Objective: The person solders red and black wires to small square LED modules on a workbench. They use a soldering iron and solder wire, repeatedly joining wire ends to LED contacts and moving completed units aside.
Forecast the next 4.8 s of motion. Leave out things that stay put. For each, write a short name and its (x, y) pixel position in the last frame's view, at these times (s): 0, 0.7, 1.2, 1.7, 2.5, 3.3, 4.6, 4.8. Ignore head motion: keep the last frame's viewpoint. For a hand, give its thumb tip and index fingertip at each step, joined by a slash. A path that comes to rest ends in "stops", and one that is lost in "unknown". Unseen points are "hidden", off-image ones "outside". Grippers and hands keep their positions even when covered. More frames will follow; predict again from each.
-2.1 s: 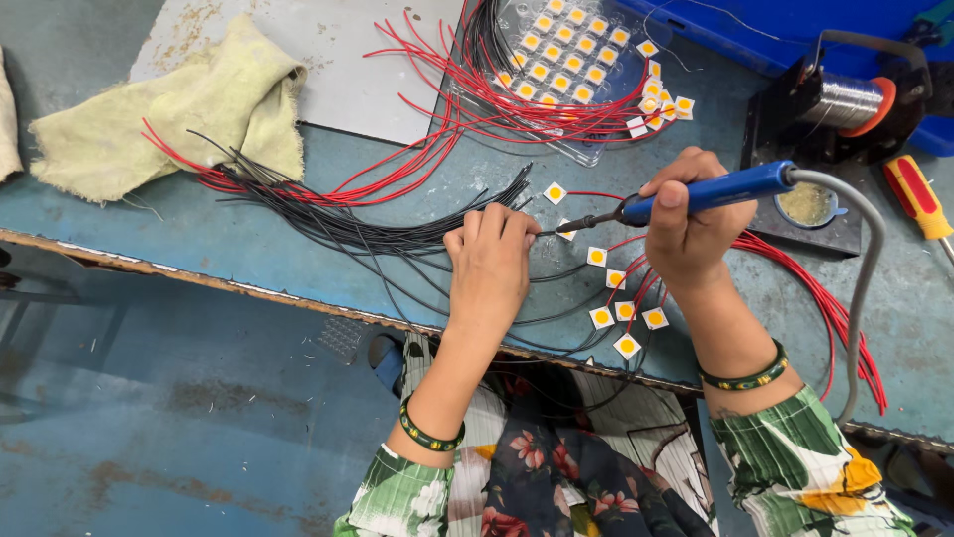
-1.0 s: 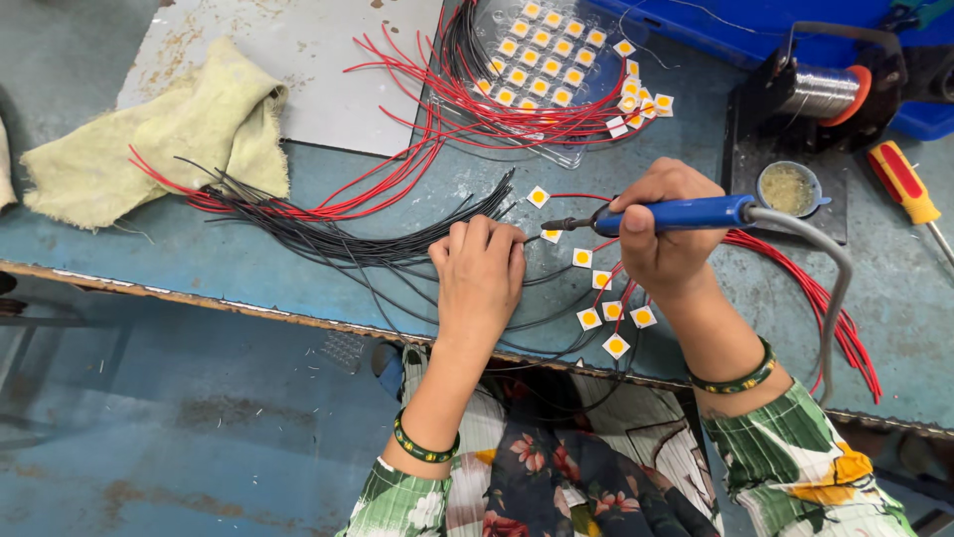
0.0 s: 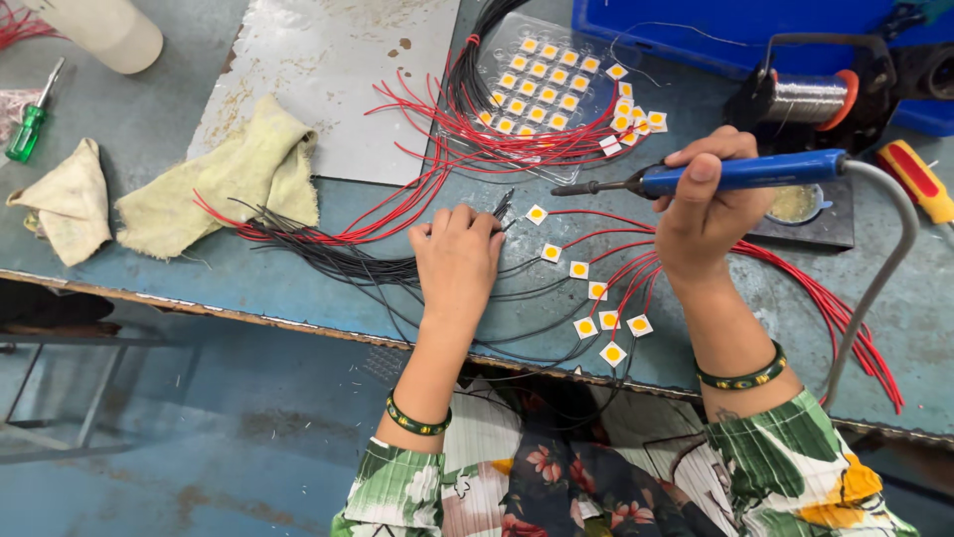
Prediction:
blue soldering iron: (723, 175) (695, 166) (652, 146) (639, 155) (628, 151) (658, 144) (631, 152) (630, 152)
single black wire: (504, 228) (521, 217) (533, 217) stops
left hand: (501, 238)/(494, 227) (519, 217)/(514, 214) (529, 216)/(523, 214) stops
right hand: (702, 164)/(686, 163) (669, 156)/(655, 170) (614, 133)/(620, 150) (596, 147)/(609, 160) (586, 139)/(601, 158) (616, 125)/(625, 146) (590, 136)/(604, 152) (590, 136)/(604, 152)

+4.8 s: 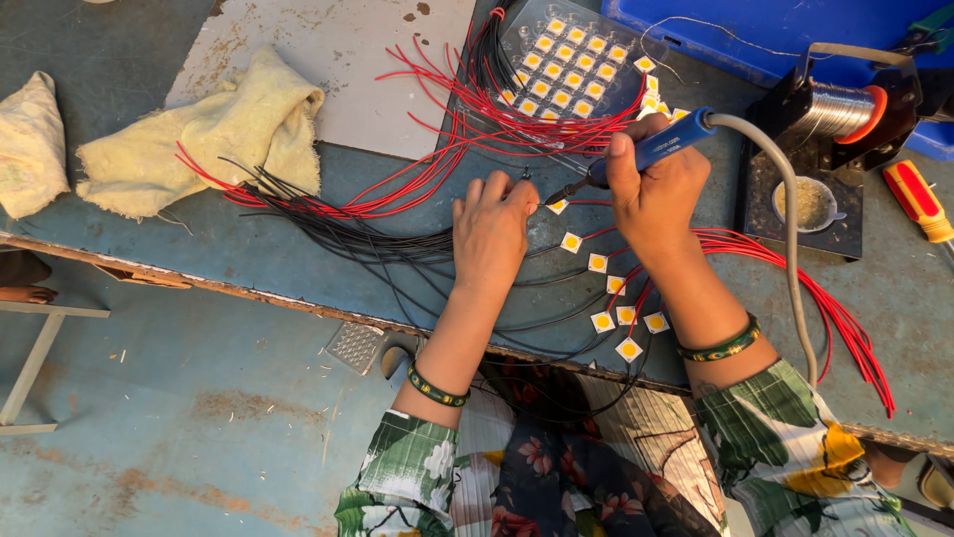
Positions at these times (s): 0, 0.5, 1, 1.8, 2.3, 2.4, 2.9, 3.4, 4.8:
blue soldering iron: (650, 149) (653, 146) (716, 140) outside outside outside outside stops
bunch of LED modules with red and black wires: (641, 274) (641, 274) (641, 274) (641, 274) (641, 274) (641, 274) (660, 250) (643, 246) (953, 18)
left hand: (530, 202)/(530, 203) (530, 204)/(530, 202) (526, 206)/(528, 204) (512, 218)/(513, 212) (515, 213)/(514, 210) (520, 212)/(516, 209) (523, 203)/(522, 200) (542, 192)/(537, 185) (495, 171)/(503, 187)
right hand: (613, 129)/(621, 147) (618, 127)/(627, 146) (682, 114)/(676, 136) outside outside outside (681, 257)/(676, 197) (671, 239)/(671, 219) outside

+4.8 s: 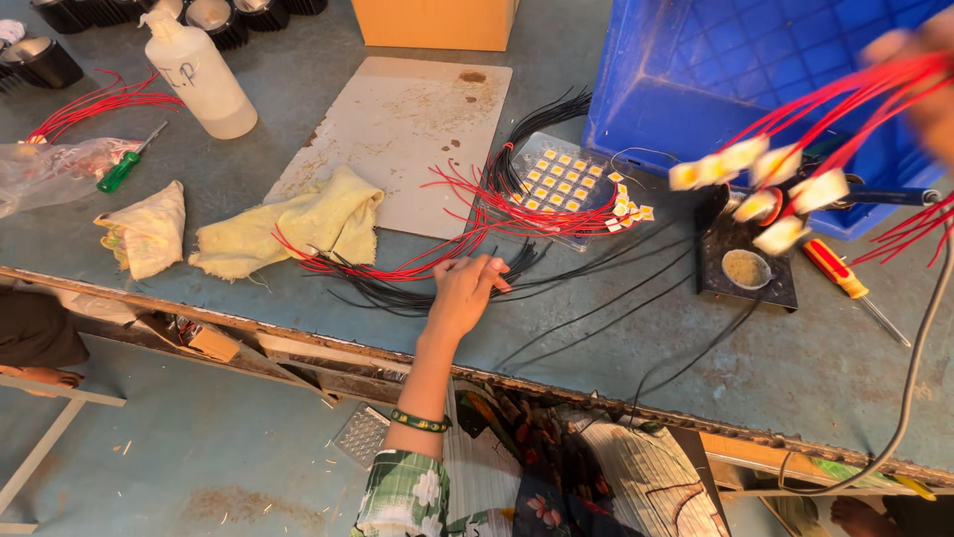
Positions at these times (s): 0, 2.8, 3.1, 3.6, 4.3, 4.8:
bunch of LED modules with red and black wires: (805, 142) (373, 112) stops
bunch of LED modules with red wires: (559, 222) (559, 222) (559, 222) (548, 239) (555, 151) (589, 67)
left hand: (503, 250)/(509, 264) (330, 129)/(316, 103) (528, 209)/(521, 183) (520, 249)/(526, 237) (533, 164)/(525, 162) (565, 96)/(554, 86)
right hand: (802, 84)/(823, 90) (654, 456)/(655, 444) (625, 448)/(626, 441) (588, 410)/(589, 408) (591, 392)/(590, 388) (603, 359)/(596, 362)

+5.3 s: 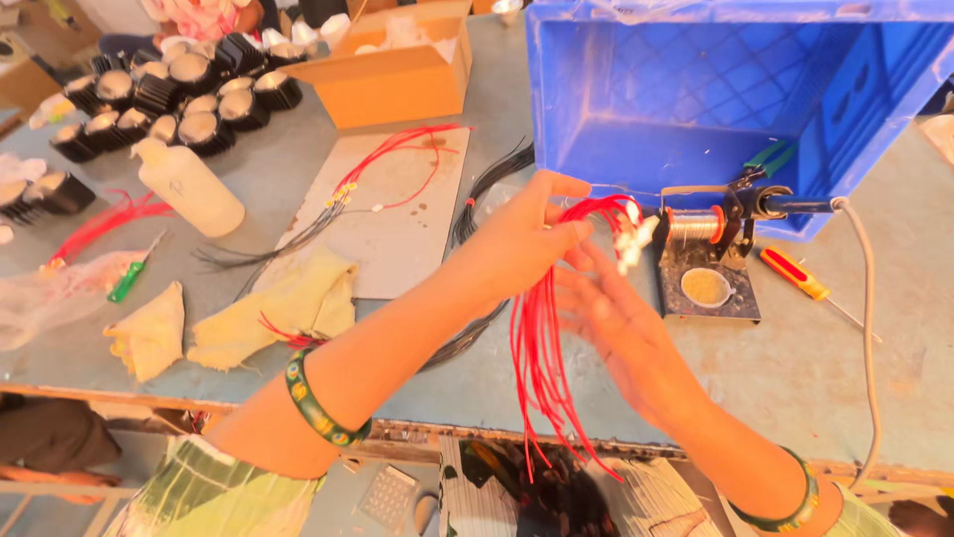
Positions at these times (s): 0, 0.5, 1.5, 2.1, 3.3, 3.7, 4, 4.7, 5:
bunch of LED modules with red wires: (566, 224) (601, 352) (652, 333) (656, 330) stops
left hand: (583, 229)/(581, 195) (568, 326)/(576, 320) (578, 363)/(566, 328) (570, 317)/(567, 293) (585, 460)/(594, 444) (560, 400)/(571, 384) (559, 375)/(558, 359) (558, 338)/(576, 313) (554, 343)/(569, 333)
right hand: (590, 299)/(575, 243) (631, 399)/(599, 393) (622, 397)/(607, 368) (618, 411)/(610, 387) (643, 385)/(634, 371) (660, 388)/(645, 372) (623, 391)/(602, 373) (621, 384)/(614, 365) (619, 388)/(614, 367)

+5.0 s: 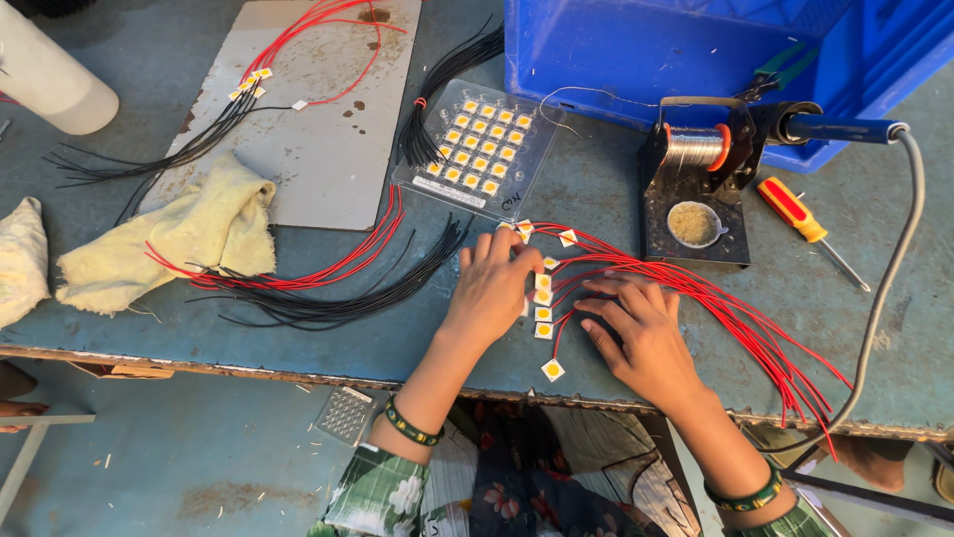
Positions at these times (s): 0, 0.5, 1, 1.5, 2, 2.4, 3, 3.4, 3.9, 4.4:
left hand: (518, 278)/(535, 267) (525, 264)/(537, 248) (550, 258)/(551, 249) (515, 285)/(533, 268) (518, 291)/(540, 273) (528, 299)/(545, 284) (529, 295)/(553, 278) (483, 294)/(490, 277) (417, 248)/(399, 238) (482, 330)/(479, 323)
right hand: (585, 329)/(581, 307) (584, 329)/(581, 307) (586, 328)/(584, 305) (586, 327)/(584, 304) (587, 325)/(585, 302) (588, 324)/(586, 303) (591, 318)/(590, 297) (597, 315)/(593, 293) (608, 304)/(605, 291) (820, 161)/(886, 143)

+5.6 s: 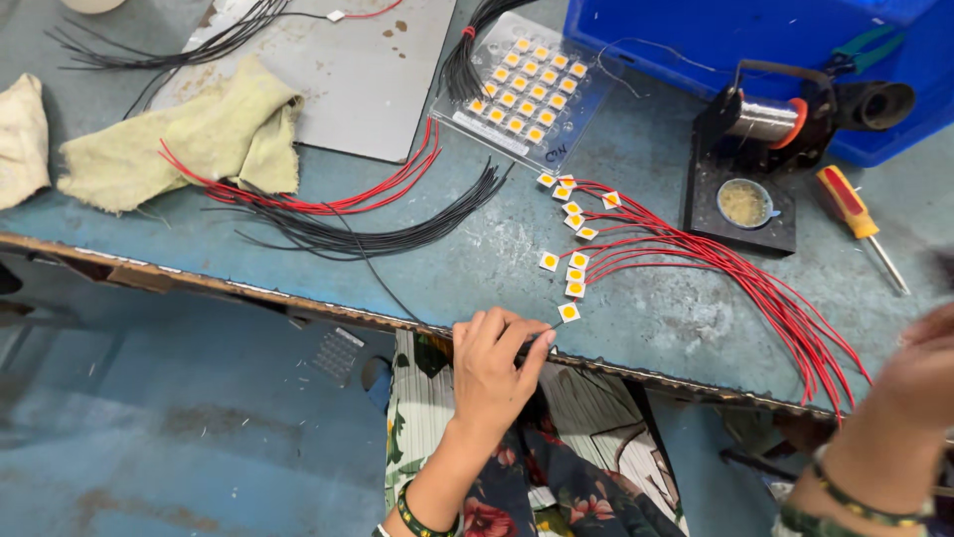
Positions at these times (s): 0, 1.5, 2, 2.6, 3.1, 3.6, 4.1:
blue soldering iron: hidden (724, 343) (720, 343) (735, 323) (719, 324) (710, 325) (741, 324)

